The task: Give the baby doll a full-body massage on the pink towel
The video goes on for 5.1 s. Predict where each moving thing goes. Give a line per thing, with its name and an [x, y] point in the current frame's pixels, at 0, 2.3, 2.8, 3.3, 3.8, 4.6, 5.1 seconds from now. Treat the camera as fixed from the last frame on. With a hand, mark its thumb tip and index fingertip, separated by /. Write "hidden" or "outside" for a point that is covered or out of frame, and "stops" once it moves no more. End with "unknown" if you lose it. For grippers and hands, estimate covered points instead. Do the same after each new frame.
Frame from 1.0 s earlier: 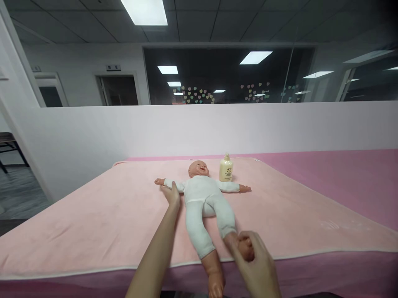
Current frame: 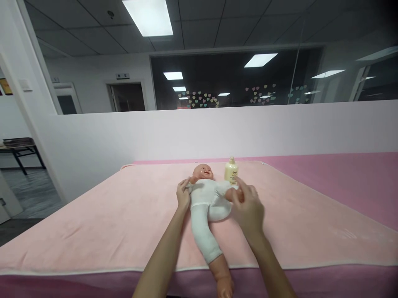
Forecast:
right hand: [236, 192]/[235, 185] [232, 215]/[234, 215] [229, 216]/[231, 217] [222, 193]/[225, 196] [236, 224]/[240, 223] [258, 268]/[251, 252] [243, 204]/[240, 204]

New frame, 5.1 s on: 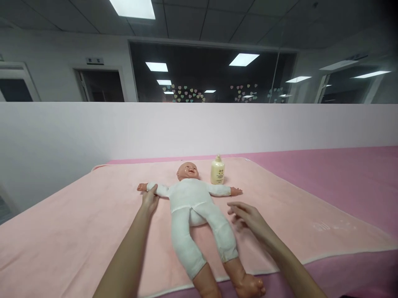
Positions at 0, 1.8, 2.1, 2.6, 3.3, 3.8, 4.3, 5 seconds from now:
left hand: [158, 186]/[153, 185] [165, 192]/[160, 190] [162, 191]/[158, 189] [164, 191]/[159, 189] [158, 186]/[158, 187] [159, 188]/[157, 188] [152, 190]/[150, 191] [158, 190]/[151, 189]
right hand: [231, 208]/[227, 207] [210, 188]/[207, 184] [210, 188]/[207, 184] [214, 186]/[213, 183] [217, 185]/[216, 181] [216, 185]/[215, 183] [224, 181]/[222, 180] [226, 184]/[226, 182]

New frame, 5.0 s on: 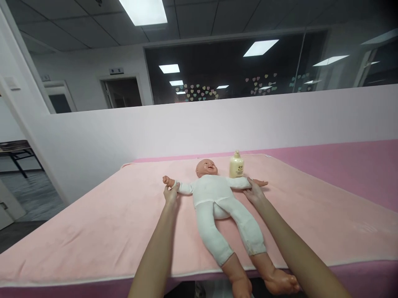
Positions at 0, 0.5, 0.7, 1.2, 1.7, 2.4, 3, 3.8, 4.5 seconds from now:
left hand: [179, 184]/[173, 183] [173, 184]/[165, 186] [170, 185]/[162, 186] [162, 186]/[160, 183] [161, 188]/[159, 183] stops
right hand: [246, 179]/[245, 177] [244, 180]/[249, 176] [246, 179]/[252, 175] [263, 174]/[262, 176] [272, 177]/[270, 175] [231, 185]/[234, 190] stops

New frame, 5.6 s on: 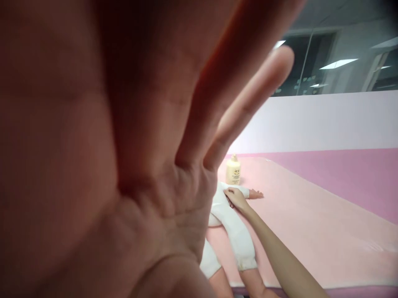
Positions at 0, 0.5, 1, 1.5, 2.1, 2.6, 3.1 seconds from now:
baby doll in white bodysuit: [218, 201] [215, 202] [211, 203] [207, 201] stops

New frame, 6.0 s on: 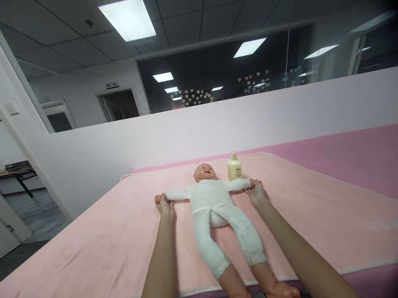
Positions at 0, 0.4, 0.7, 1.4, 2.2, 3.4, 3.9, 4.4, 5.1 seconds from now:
right hand: [250, 183]/[253, 181] [259, 181]/[260, 180] [260, 183]/[262, 183] [262, 182]/[262, 183] [256, 180]/[257, 183] [254, 181]/[254, 180] [254, 180]/[255, 181] [253, 176]/[255, 181] [252, 180]/[257, 182]

